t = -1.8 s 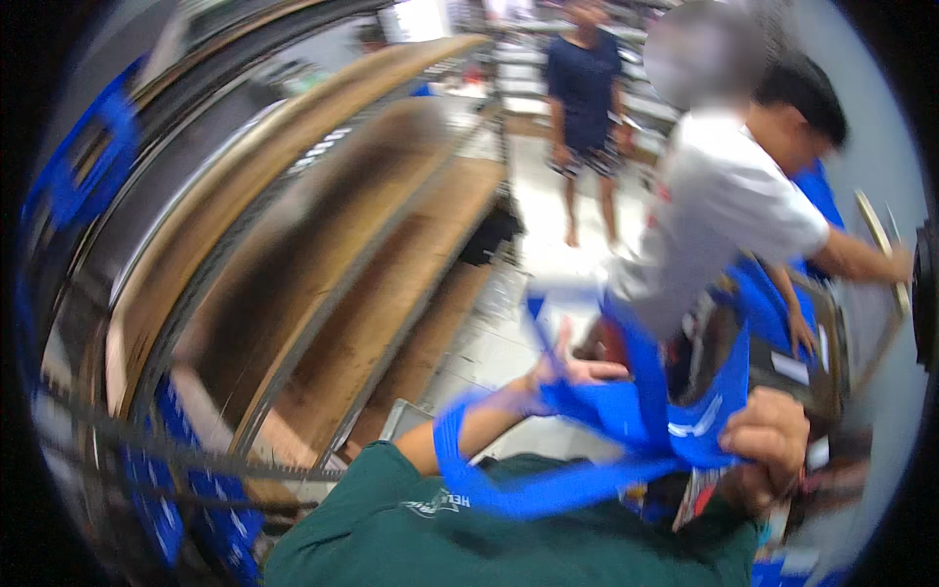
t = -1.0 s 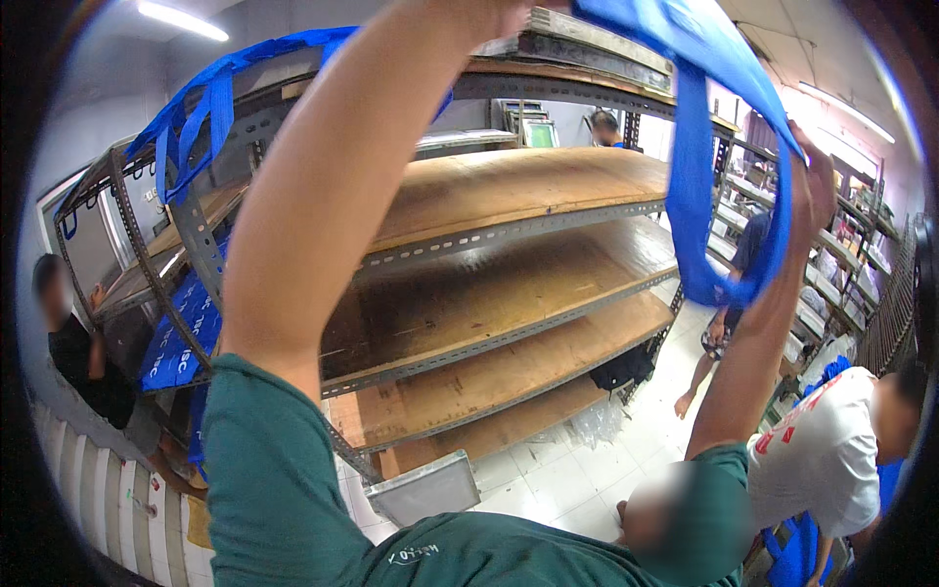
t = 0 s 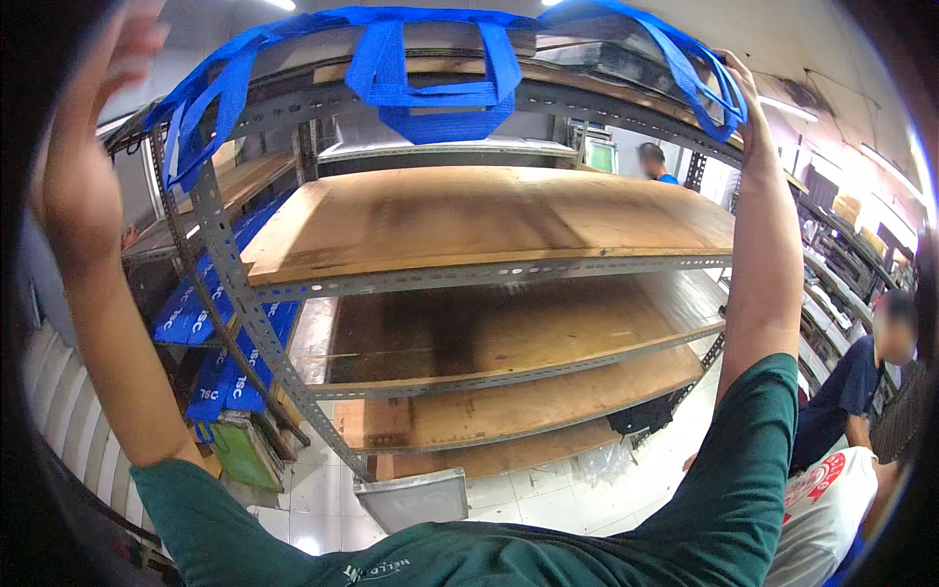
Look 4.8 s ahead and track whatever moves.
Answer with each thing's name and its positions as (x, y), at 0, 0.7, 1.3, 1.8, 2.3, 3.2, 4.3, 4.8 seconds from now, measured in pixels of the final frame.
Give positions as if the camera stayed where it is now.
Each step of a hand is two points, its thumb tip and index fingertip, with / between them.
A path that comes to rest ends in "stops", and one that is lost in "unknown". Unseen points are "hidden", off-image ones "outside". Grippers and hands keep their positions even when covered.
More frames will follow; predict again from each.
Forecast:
blue printed tote bag: (646, 32) (714, 115) stops
blue printed tote bag: hidden hidden hidden hidden hidden hidden (762, 467) (848, 160)
right hand: (720, 70)/(709, 56) (773, 152)/(774, 140) (587, 531)/(596, 513) outside/(591, 585) outside outside (737, 567)/(770, 555) (856, 202)/(860, 196)

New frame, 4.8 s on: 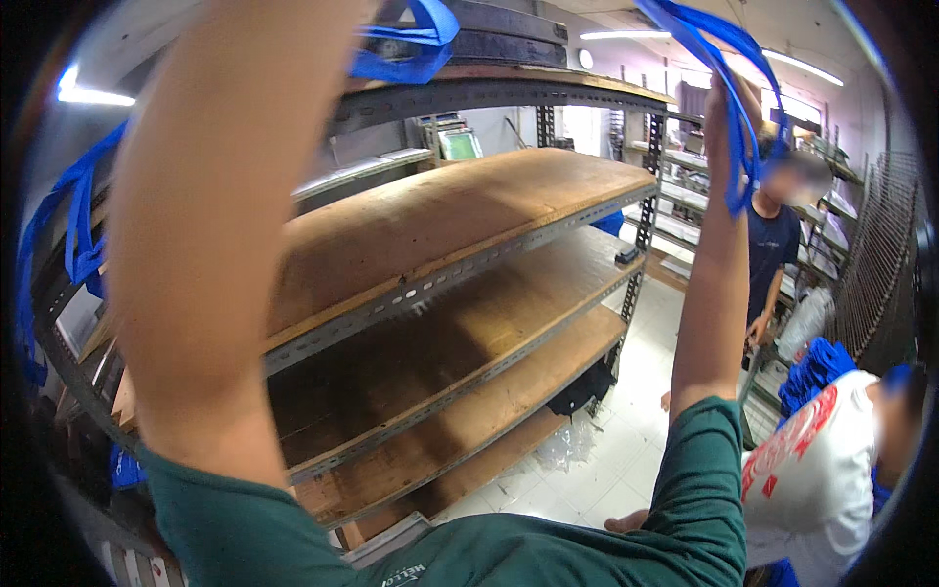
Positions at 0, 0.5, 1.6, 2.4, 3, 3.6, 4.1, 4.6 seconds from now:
blue printed tote bag: (682, 22) (524, 4) hidden hidden hidden hidden hidden hidden
right hand: (714, 76)/(717, 67) (571, 17)/(566, 8) (679, 384)/(696, 383) (681, 446)/(683, 445) (709, 437)/(711, 447) (671, 414)/(666, 433) (640, 394)/(632, 410) (627, 403)/(617, 417)

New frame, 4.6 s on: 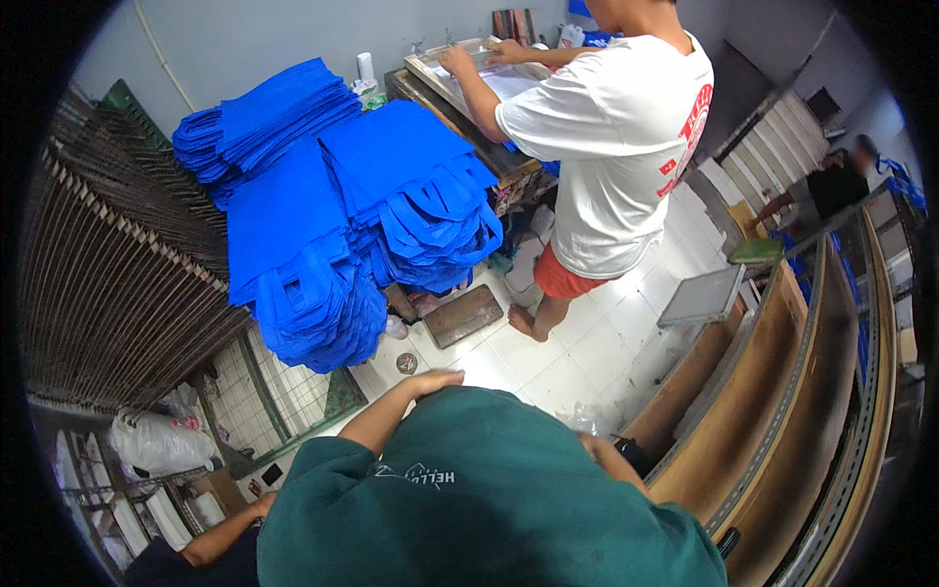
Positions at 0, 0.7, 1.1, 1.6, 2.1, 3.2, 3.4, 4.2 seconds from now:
blue printed tote bag: hidden (488, 95) (488, 95) (488, 95) (488, 95) (714, 373) (845, 370) hidden
left hand: (465, 373)/(461, 375) (491, 343)/(497, 315) (477, 297)/(479, 280) (412, 130)/(421, 136) (361, 115)/(401, 135) (544, 309)/(599, 256) (656, 278)/(709, 233) (700, 299)/(709, 293)
right hand: (556, 444)/(558, 434) (551, 432)/(551, 414) (556, 433)/(559, 419) (552, 455)/(553, 447) (546, 452)/(543, 439) (734, 379)/(727, 341) (848, 408)/(884, 343) unknown

